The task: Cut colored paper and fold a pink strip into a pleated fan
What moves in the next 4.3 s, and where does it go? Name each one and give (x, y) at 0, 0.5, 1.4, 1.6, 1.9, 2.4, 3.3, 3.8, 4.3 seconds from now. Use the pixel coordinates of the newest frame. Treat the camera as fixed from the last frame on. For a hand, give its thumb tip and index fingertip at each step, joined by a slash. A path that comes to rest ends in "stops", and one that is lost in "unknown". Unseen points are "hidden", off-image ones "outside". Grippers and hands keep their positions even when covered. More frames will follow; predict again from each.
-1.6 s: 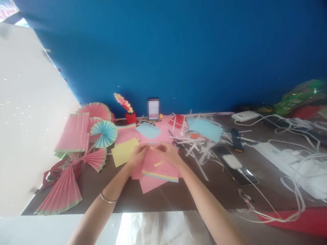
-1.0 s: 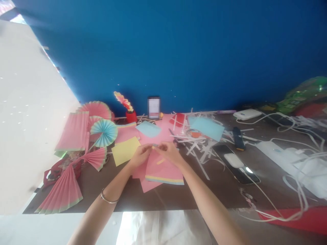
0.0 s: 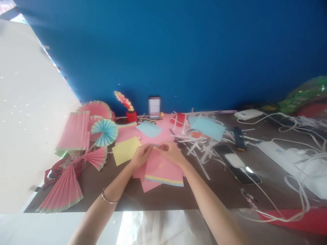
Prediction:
pink paper sheet with yellow and blue borders: (164, 167) (165, 165) (165, 163) (165, 163) (165, 161) (163, 161) (165, 162) (164, 162) (163, 160)
left hand: (152, 146)/(155, 148) (151, 146)/(155, 147) (154, 146)/(153, 147) (152, 145)/(153, 143) (151, 144)/(154, 144) (152, 144)/(153, 143) (154, 147)/(155, 143) (154, 147)/(154, 143) (152, 146)/(152, 142)
right hand: (156, 148)/(158, 151) (158, 146)/(161, 150) (157, 147)/(159, 150) (157, 147)/(158, 148) (161, 144)/(161, 147) (160, 144)/(160, 148) (161, 143)/(161, 146) (160, 144)/(160, 146) (161, 144)/(162, 145)

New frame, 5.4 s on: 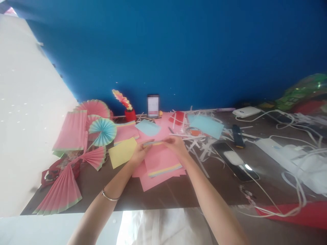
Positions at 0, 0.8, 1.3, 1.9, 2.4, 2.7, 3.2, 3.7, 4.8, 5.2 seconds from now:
pink paper sheet with yellow and blue borders: (161, 159) (162, 162) (163, 161) (162, 160) (162, 161) (161, 160) (160, 168) (160, 168) (160, 173) (161, 173)
left hand: (153, 145)/(154, 140) (154, 147)/(154, 139) (152, 145)/(154, 140) (151, 145)/(153, 139) (151, 146)/(154, 140) (146, 143)/(152, 139) (157, 149)/(152, 153) (156, 150)/(153, 153) (157, 151)/(156, 151) (157, 151)/(153, 156)
right hand: (162, 142)/(163, 142) (161, 142)/(161, 143) (163, 141)/(163, 142) (166, 139)/(167, 141) (167, 140)/(166, 142) (167, 140)/(166, 142) (158, 146)/(158, 147) stops

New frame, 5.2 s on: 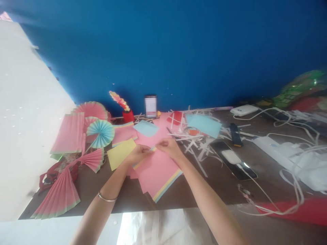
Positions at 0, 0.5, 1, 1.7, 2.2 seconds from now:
pink paper sheet with yellow and blue borders: (158, 174) (157, 167) (162, 140) (157, 136) (157, 136)
pink paper sheet with yellow and blue borders: (124, 133) (124, 133) (124, 133) (121, 131) (139, 124)
left hand: (154, 152)/(151, 157) (149, 152)/(147, 155) (133, 140)/(134, 136) (135, 145)/(133, 136) (131, 145)/(132, 137)
right hand: (155, 146)/(156, 146) (159, 143)/(161, 146) (177, 132)/(178, 131) (136, 138)/(135, 140) (159, 126)/(152, 123)

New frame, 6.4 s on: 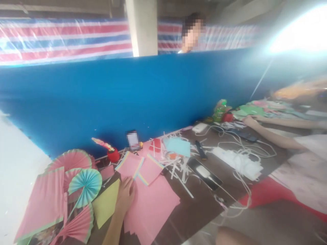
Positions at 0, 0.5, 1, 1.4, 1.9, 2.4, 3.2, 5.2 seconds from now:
pink paper sheet with yellow and blue borders: (150, 170) (150, 170) (150, 170) (150, 170) (150, 170) (158, 172) (147, 178) (145, 180)
pink paper sheet with yellow and blue borders: (130, 165) (130, 165) (135, 173) (149, 167) (131, 176) (124, 170) (121, 171) (122, 168)
left hand: (133, 186)/(135, 180) (136, 191)/(140, 183) (145, 191)/(151, 185) (154, 183)/(157, 183) (147, 184)/(148, 178) (127, 185)/(131, 180) (140, 195)/(145, 186) (144, 198)/(148, 196)

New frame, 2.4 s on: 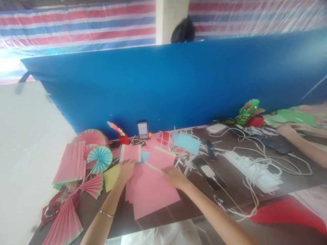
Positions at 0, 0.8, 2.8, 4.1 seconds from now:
pink paper sheet with yellow and blue borders: (160, 160) (149, 163) (147, 164) (147, 156)
left hand: (132, 167)/(136, 163) (141, 177)/(147, 170) (145, 180)/(149, 179) (141, 175)/(143, 176)
right hand: (165, 175)/(162, 171) (154, 176)/(151, 177) (137, 156)/(137, 157) (161, 171)/(162, 174)

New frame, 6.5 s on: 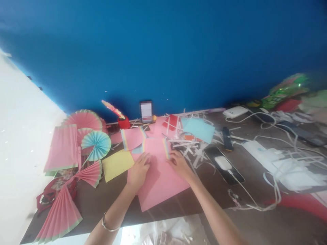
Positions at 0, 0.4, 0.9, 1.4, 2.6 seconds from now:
pink paper sheet with yellow and blue borders: (155, 150) (156, 150) (156, 150) (156, 152) (158, 170)
left hand: (144, 167)/(152, 162) (146, 172)/(155, 163) (146, 171)/(152, 162) (141, 169)/(141, 156) (142, 154)/(142, 155)
right hand: (169, 159)/(170, 162) (159, 171)/(154, 163) (166, 172)/(163, 162) (172, 169)/(166, 164) (170, 152)/(168, 152)

